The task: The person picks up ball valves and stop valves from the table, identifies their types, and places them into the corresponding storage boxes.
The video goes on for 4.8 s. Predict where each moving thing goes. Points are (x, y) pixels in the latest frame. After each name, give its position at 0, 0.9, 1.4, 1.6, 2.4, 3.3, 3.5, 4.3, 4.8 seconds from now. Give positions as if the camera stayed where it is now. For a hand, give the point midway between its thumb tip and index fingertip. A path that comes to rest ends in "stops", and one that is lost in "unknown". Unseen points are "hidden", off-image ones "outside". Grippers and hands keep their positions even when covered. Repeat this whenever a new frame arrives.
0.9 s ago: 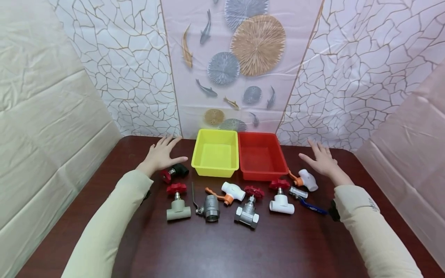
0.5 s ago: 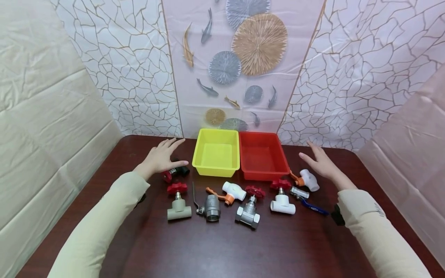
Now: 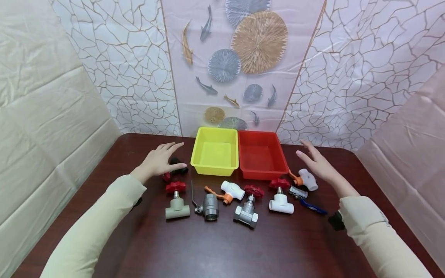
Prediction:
black stop valve with red handwheel: (177, 168) (177, 168) (177, 168) (177, 168) (177, 168) (181, 169) (181, 169) (182, 164) (186, 146)
left hand: (190, 154) (190, 165) (192, 165) (192, 166) (192, 168) (192, 169) (191, 169) (192, 166) (196, 149)
right hand: (302, 146) (274, 153) (253, 157) (247, 159) (237, 157) (238, 160) stops

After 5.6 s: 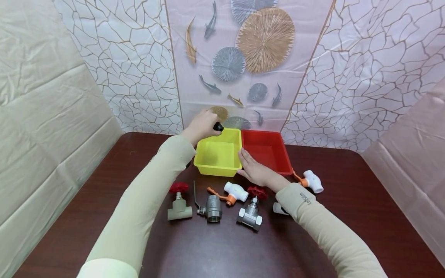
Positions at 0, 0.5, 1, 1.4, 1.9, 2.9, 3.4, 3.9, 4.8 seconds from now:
black stop valve with red handwheel: (218, 127) (224, 122) (226, 127) (227, 132) (227, 138) (221, 140) (208, 149) (222, 144) (218, 147)
left hand: (223, 130) (229, 126) (231, 129) (232, 134) (231, 141) (224, 140) (224, 140) (224, 142) (220, 142)

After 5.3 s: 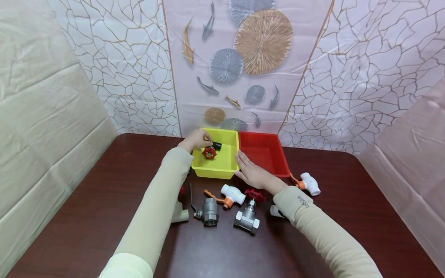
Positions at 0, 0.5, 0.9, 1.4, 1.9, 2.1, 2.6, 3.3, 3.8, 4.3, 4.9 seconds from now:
beige stop valve with red handwheel: (180, 210) (180, 210) (180, 210) (180, 210) (180, 210) (180, 210) (173, 203) (173, 204) (172, 203) (181, 200) (206, 190)
left hand: (217, 143) (210, 144) (206, 148) (202, 155) (194, 159) (189, 158) (170, 160) (167, 162) (170, 163) (169, 156) (180, 155)
right hand: (240, 164) (239, 164) (238, 165) (220, 180) (195, 202) (188, 212) (174, 221) (173, 218) (175, 217) (184, 215) (208, 202)

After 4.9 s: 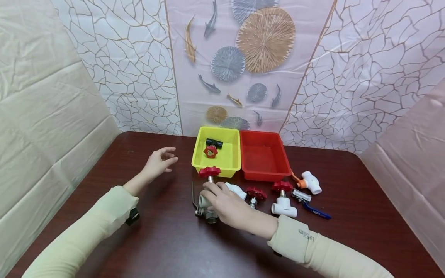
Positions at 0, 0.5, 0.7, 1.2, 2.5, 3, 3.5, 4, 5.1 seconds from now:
beige stop valve with red handwheel: (208, 188) (227, 172) (232, 169) (237, 164) (232, 147) (225, 144) (225, 143) (227, 142) (223, 146)
left hand: (182, 153) (191, 152) (193, 152) (199, 156) stops
right hand: (210, 200) (227, 186) (232, 182) (236, 177) (231, 158) (225, 153) (225, 153) (226, 150) (225, 154)

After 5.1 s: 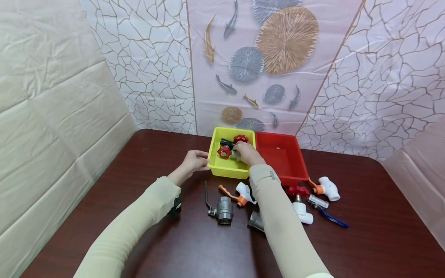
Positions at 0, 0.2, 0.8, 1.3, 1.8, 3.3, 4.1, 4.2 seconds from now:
right hand: (239, 155) (238, 155) (239, 155) (239, 153) (238, 153) (249, 151) (273, 153) (278, 152)

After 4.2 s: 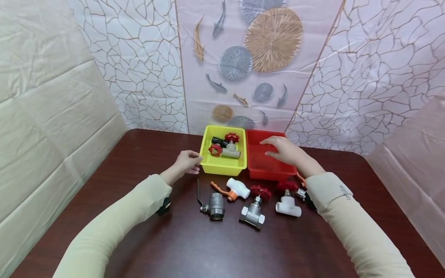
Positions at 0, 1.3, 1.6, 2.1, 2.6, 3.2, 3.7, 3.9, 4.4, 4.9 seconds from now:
left hand: (206, 157) (214, 171) (225, 174) (248, 192) (265, 205) (267, 213) (264, 223) (265, 223) (259, 224) (258, 218)
right hand: (267, 149) (291, 153) (290, 157) (289, 162) (287, 166) (286, 167) (285, 167) (285, 168) (280, 167) (282, 166)

